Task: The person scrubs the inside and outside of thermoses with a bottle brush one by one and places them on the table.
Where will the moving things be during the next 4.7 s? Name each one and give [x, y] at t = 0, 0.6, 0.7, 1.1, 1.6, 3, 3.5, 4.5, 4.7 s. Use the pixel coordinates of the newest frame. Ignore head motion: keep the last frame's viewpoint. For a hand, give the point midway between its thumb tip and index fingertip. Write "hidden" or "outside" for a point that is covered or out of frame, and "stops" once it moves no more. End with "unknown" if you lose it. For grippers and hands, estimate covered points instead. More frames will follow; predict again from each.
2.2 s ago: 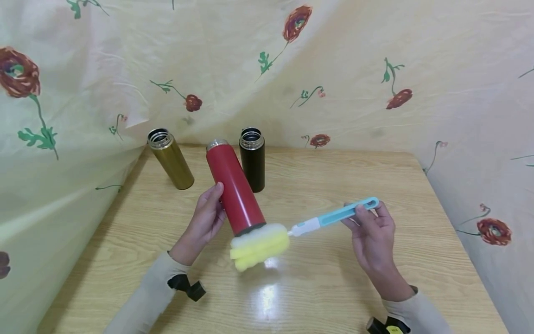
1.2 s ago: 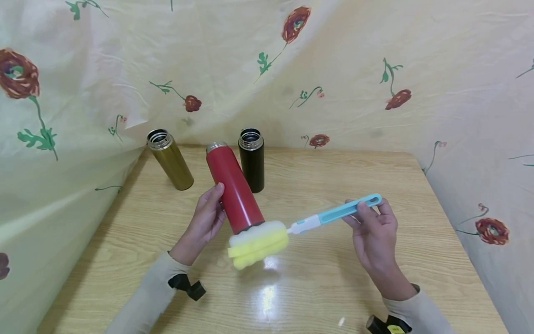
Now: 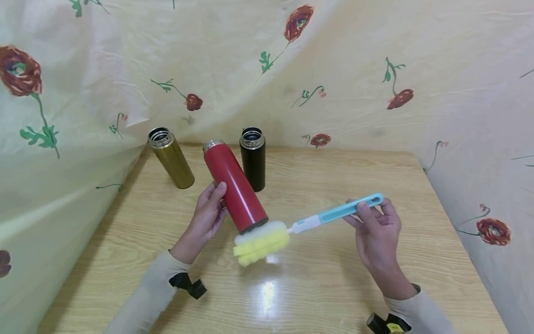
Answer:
red thermos: [234, 186] [234, 185] [234, 185] [232, 186] [218, 176] [212, 156] stops
yellow sponge bottle brush with blue handle: [309, 224] [306, 226] [310, 225] [323, 222] [338, 217] [347, 214] [347, 214] [350, 210] [353, 208]
left hand: [236, 180] [236, 180] [236, 180] [234, 179] [223, 173] [218, 153] [217, 156] [216, 161] [214, 168]
right hand: [371, 203] [368, 207] [373, 206] [393, 204] [409, 202] [415, 204] [415, 203] [417, 202] [421, 199]

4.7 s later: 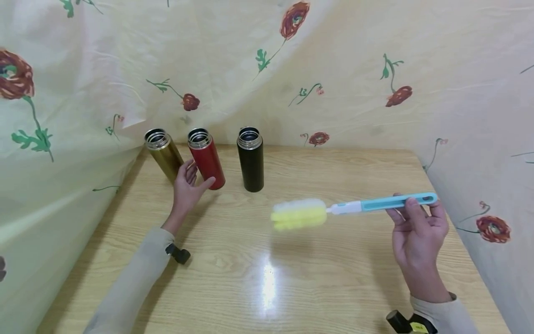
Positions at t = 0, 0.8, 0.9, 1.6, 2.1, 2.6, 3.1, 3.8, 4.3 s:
black thermos: [251, 160] [251, 160] [251, 160] [251, 160] [251, 160] [252, 164] [259, 174] [249, 189] [248, 195]
yellow sponge bottle brush with blue handle: [351, 207] [367, 198] [368, 197] [369, 198] [370, 198] [371, 197] [373, 193] [386, 170] [383, 142]
left hand: [211, 168] [242, 173] [245, 170] [258, 162] [261, 160] [261, 164] [268, 172] [257, 187] [256, 194]
right hand: [420, 198] [441, 191] [441, 191] [442, 191] [444, 191] [443, 190] [448, 186] [469, 156] [473, 120]

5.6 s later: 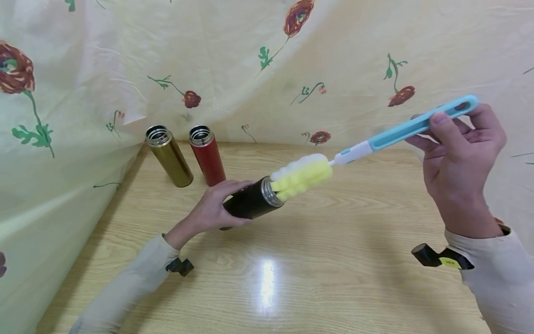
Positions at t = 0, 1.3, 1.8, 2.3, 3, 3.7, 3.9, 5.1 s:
black thermos: [251, 201] [256, 207] [255, 208] [256, 209] [256, 211] [257, 211] stops
yellow sponge bottle brush with blue handle: [364, 148] [351, 158] [343, 161] [334, 167] [328, 170] [317, 177] [313, 179] [295, 189]
left hand: [261, 202] [267, 207] [266, 207] [268, 209] [268, 209] [268, 210] [268, 210] [273, 209]
right hand: [448, 114] [427, 124] [416, 126] [404, 132] [392, 138] [375, 147] [372, 149] [331, 173]

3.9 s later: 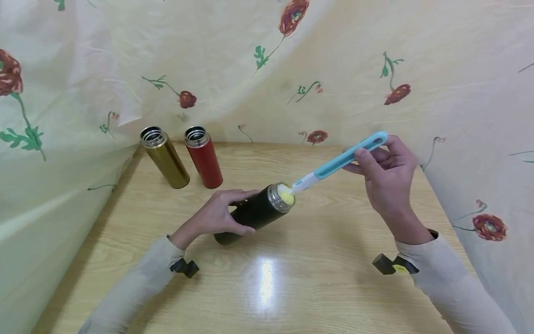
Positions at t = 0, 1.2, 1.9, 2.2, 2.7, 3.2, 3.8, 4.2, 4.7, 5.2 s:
yellow sponge bottle brush with blue handle: [310, 179] [292, 189] [291, 193] [293, 191] [300, 186] [304, 184] [304, 184] [303, 186] [299, 188] [292, 193]
left hand: [266, 211] [271, 209] [268, 212] [267, 213] [263, 216] [264, 216] [264, 219] [264, 222] [265, 218] [268, 217]
right hand: [369, 148] [328, 173] [337, 167] [344, 163] [353, 155] [358, 151] [359, 151] [358, 151] [350, 155] [329, 171]

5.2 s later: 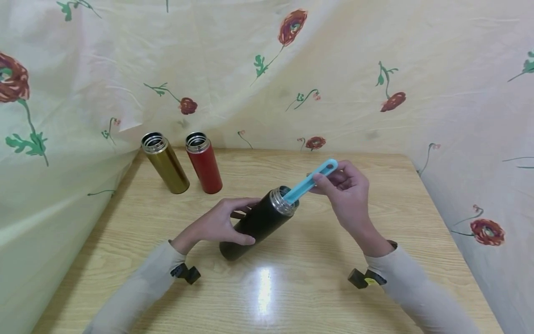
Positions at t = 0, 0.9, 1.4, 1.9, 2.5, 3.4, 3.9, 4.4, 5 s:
right hand: [327, 175] [325, 176] [335, 170] [350, 159] [344, 162] [322, 179] [323, 178] [335, 170] [351, 161]

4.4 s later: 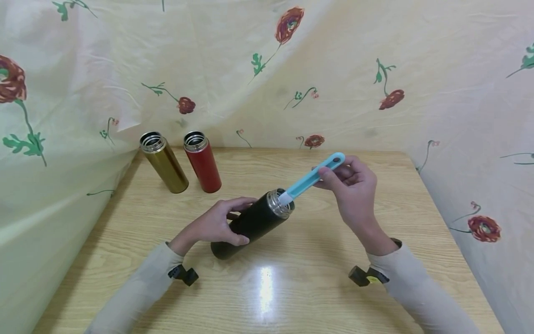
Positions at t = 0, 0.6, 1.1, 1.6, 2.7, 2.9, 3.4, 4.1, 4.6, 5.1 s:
right hand: [332, 168] [348, 159] [345, 160] [339, 164] [317, 181] [317, 181] [322, 177] [341, 165] [330, 174] [318, 182]

